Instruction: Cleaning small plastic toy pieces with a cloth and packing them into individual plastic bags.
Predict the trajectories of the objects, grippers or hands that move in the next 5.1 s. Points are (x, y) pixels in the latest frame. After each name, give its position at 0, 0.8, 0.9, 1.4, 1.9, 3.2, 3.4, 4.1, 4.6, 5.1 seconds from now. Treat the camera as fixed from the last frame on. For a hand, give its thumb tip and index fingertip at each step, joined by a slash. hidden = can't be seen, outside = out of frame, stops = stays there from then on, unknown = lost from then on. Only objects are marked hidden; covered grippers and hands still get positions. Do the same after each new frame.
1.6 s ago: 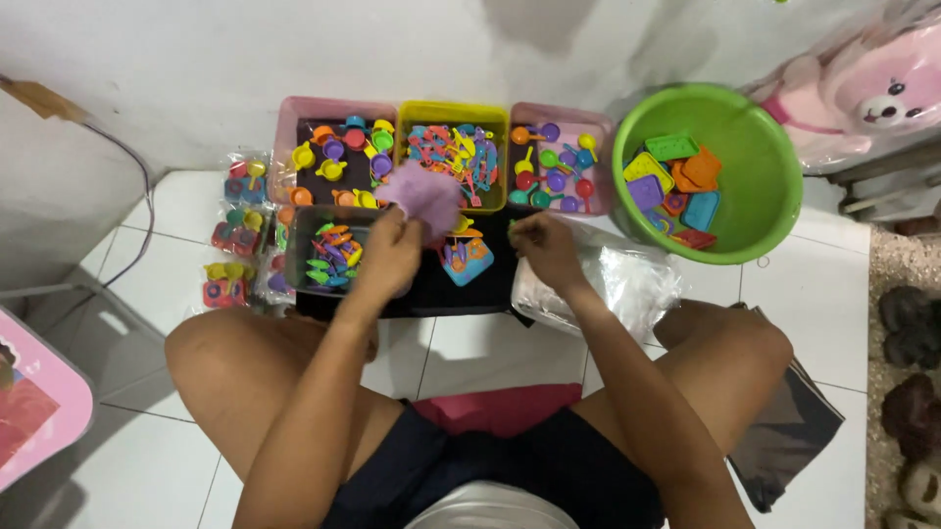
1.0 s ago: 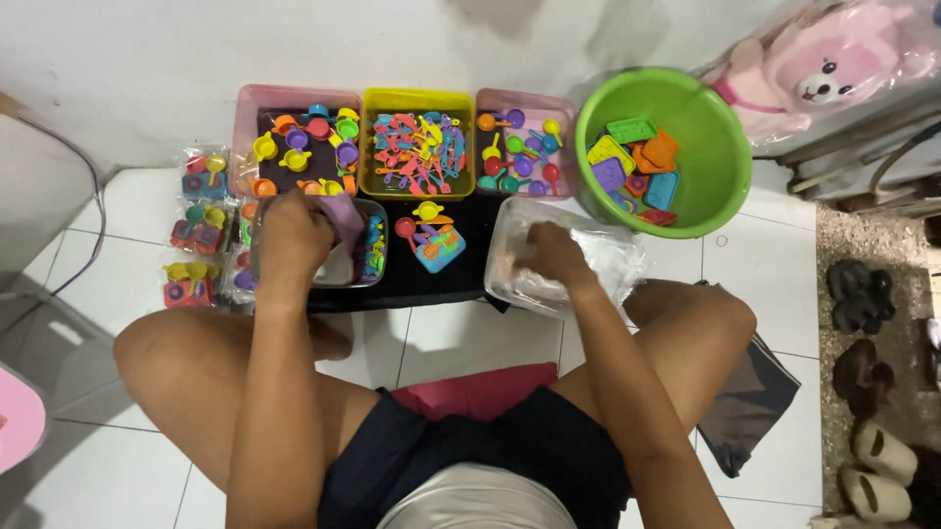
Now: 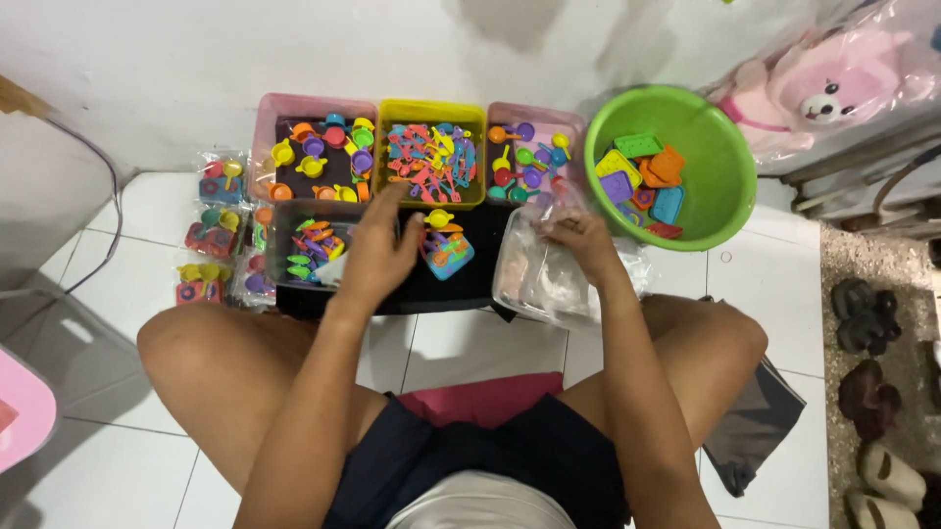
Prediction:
clear plastic bag: (556, 217) (422, 222) (418, 222) (356, 183) (349, 195) (485, 160) (475, 191) (488, 228) (496, 246) (498, 248)
blue toy stove: (448, 254) (448, 254) (448, 254) (435, 258) (443, 260) (486, 180) (481, 210) (538, 155) (523, 174) (524, 155)
left hand: (421, 218)/(410, 184) (384, 187)/(386, 182) (371, 181)/(374, 180) (333, 172)/(332, 183) (324, 181)/(329, 185) (499, 195)/(483, 139) (481, 188)/(466, 148) (476, 194)/(477, 194) (490, 209)/(494, 205) (494, 216)/(495, 209)
right hand: (544, 228)/(549, 225) (473, 279)/(468, 264) (469, 279)/(466, 263) (434, 274)/(452, 242) (445, 268)/(462, 233) (507, 179)/(496, 183) (498, 196)/(489, 200) (571, 156)/(558, 134) (540, 163)/(536, 137) (542, 165)/(558, 163)

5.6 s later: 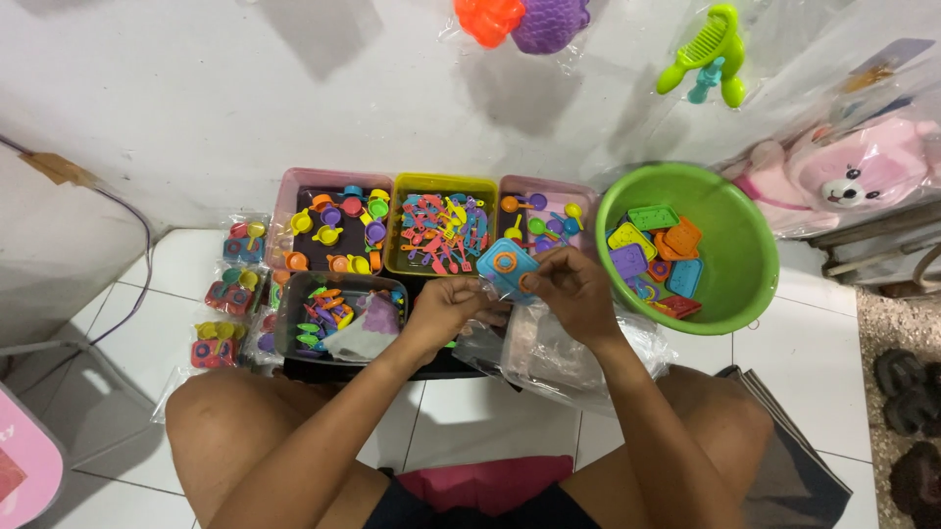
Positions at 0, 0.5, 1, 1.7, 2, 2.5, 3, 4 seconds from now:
clear plastic bag: (485, 332) (485, 326) (487, 325) (495, 321) (495, 322) (498, 321) (505, 315) (509, 310)
blue toy stove: (509, 269) (520, 264) (522, 263) (523, 263) (521, 261) (522, 259) (521, 265) (522, 285)
left hand: (494, 298)/(496, 293) (490, 291)/(494, 284) (485, 289)/(487, 282) (489, 295)/(488, 271) (491, 286)/(492, 269) (482, 277)/(487, 273) (489, 293)/(483, 266) (490, 291)/(490, 263)
right hand: (524, 279)/(540, 275) (527, 282)/(545, 262) (529, 270)/(543, 249) (534, 268)/(544, 251) (535, 265)/(543, 251) (535, 264)/(545, 248) (538, 264)/(543, 252) (527, 276)/(526, 264)

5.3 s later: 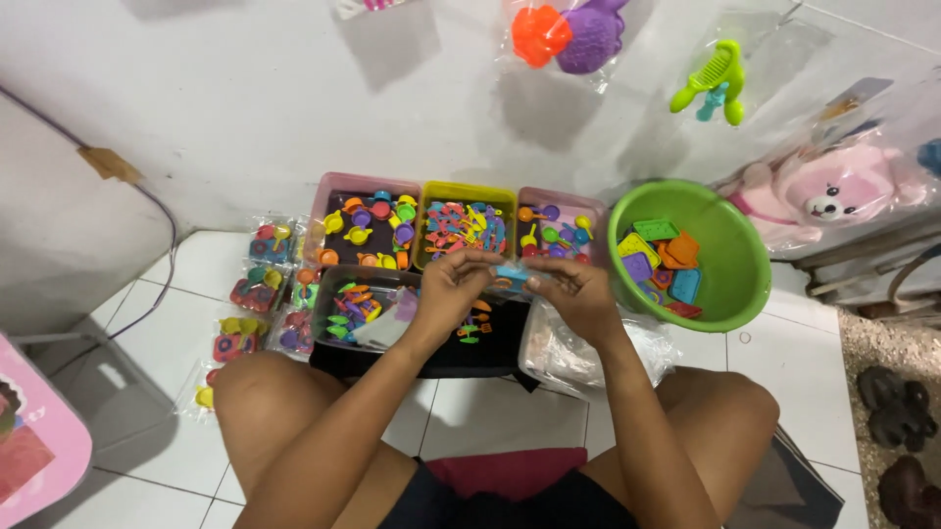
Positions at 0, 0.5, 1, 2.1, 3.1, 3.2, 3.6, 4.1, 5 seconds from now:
clear plastic bag: (510, 281) (482, 268) (471, 265) (525, 260) (554, 262) (548, 249) (554, 220) (502, 211) (448, 213)
blue toy stove: (510, 276) (483, 264) (471, 261) (520, 262) (540, 293) (541, 281) (533, 270) (510, 272) (461, 264)
left hand: (491, 271)/(501, 258) (464, 258)/(465, 239) (450, 254)/(454, 233) (524, 284)/(519, 258) (538, 310)/(537, 296) (535, 302)/(534, 289) (527, 274)/(527, 255) (535, 274)/(483, 235) (434, 225)/(451, 208)
right hand: (528, 283)/(529, 264) (508, 255)/(504, 255) (493, 262)/(494, 260) (543, 259)/(548, 256) (585, 253)/(597, 213) (565, 268)/(570, 233) (556, 268)/(556, 267) (516, 281)/(521, 276) (467, 337)/(460, 332)

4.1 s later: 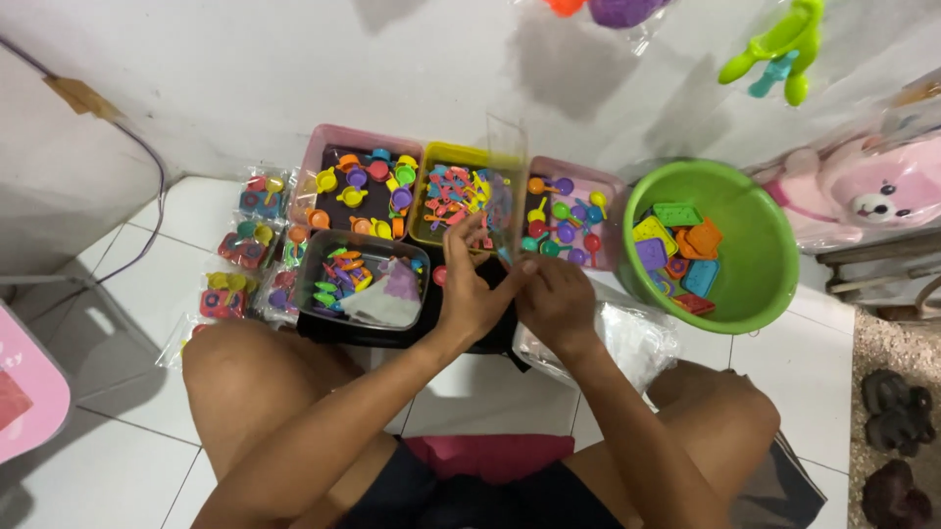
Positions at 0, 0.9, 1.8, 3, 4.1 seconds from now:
clear plastic bag: (504, 191) (444, 189) (520, 239) (539, 263) (548, 257)
blue toy stove: (507, 260) (453, 246) (483, 300) (508, 315) (527, 304)
green toy utensils: (460, 314) (454, 315) (584, 231) (549, 260) (538, 265)
left hand: (533, 266)/(482, 216) (427, 201)/(448, 183) (503, 257)/(514, 256) (521, 280)/(537, 278) (521, 295)/(534, 287)
right hand: (513, 270)/(520, 264) (460, 320)/(453, 313) (603, 230)/(597, 219) (560, 258)/(559, 240) (568, 245)/(566, 221)

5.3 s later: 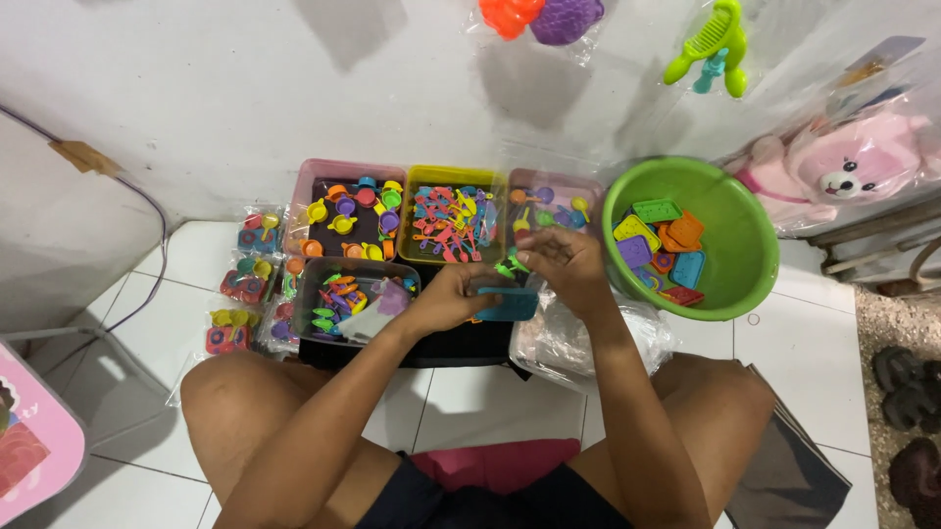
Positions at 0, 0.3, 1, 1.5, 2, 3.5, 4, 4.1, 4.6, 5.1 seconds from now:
clear plastic bag: (529, 235) (529, 228) (516, 228) (483, 237) (488, 245) (488, 252) (481, 253) (480, 243) (425, 220) (404, 216)
blue toy stove: (506, 304) (506, 301) (508, 296) (506, 280) (504, 284) (496, 278) (488, 273) (485, 272) (427, 273) (402, 278)
green toy utensils: (510, 266) (508, 271) (497, 265) (492, 250) (494, 261) (494, 268) (488, 269) (491, 268) hidden hidden
left hand: (498, 298)/(508, 281) (491, 296)/(501, 281) (489, 287)/(499, 270) (481, 259)/(482, 250) (482, 257)/(480, 254) (484, 259)/(481, 264) (488, 259)/(489, 245) (490, 260)/(491, 241) (422, 219)/(437, 200) (391, 208)/(408, 183)
right hand: (516, 256)/(521, 240) (518, 263)/(523, 240) (509, 263)/(518, 236) (513, 267)/(520, 226) (511, 271)/(516, 236) (515, 262)/(522, 240) (512, 253)/(512, 247) (508, 253)/(507, 246) (470, 292)/(471, 274) (448, 300)/(446, 302)

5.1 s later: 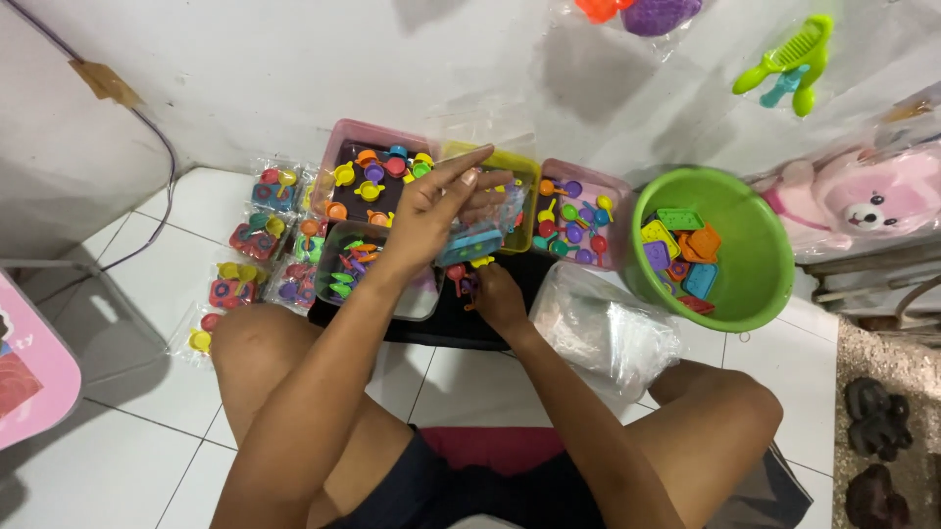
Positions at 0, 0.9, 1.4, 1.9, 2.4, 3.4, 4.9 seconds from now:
clear plastic bag: (481, 184) (488, 177) (495, 182) (495, 186) (526, 220) (575, 260) (585, 260)
blue toy stove: (469, 247) (476, 239) (473, 246) (471, 249) (505, 262) (538, 292) (561, 298)
purple toy utensil: (469, 288) (467, 289) (469, 296) (469, 287) (582, 228) (587, 236) (583, 246)
left hand: (471, 173)/(489, 150) (481, 179)/(501, 159) (476, 176)/(500, 154) (477, 174)/(502, 161) (526, 220)/(540, 207) (563, 258)/(579, 242) (570, 289)/(581, 282)
right hand: (479, 278)/(477, 280) (469, 292)/(474, 288) (469, 291)/(475, 289) (470, 294)/(477, 290) (601, 224)/(601, 212) (615, 231)/(625, 217) (619, 225)/(606, 211)

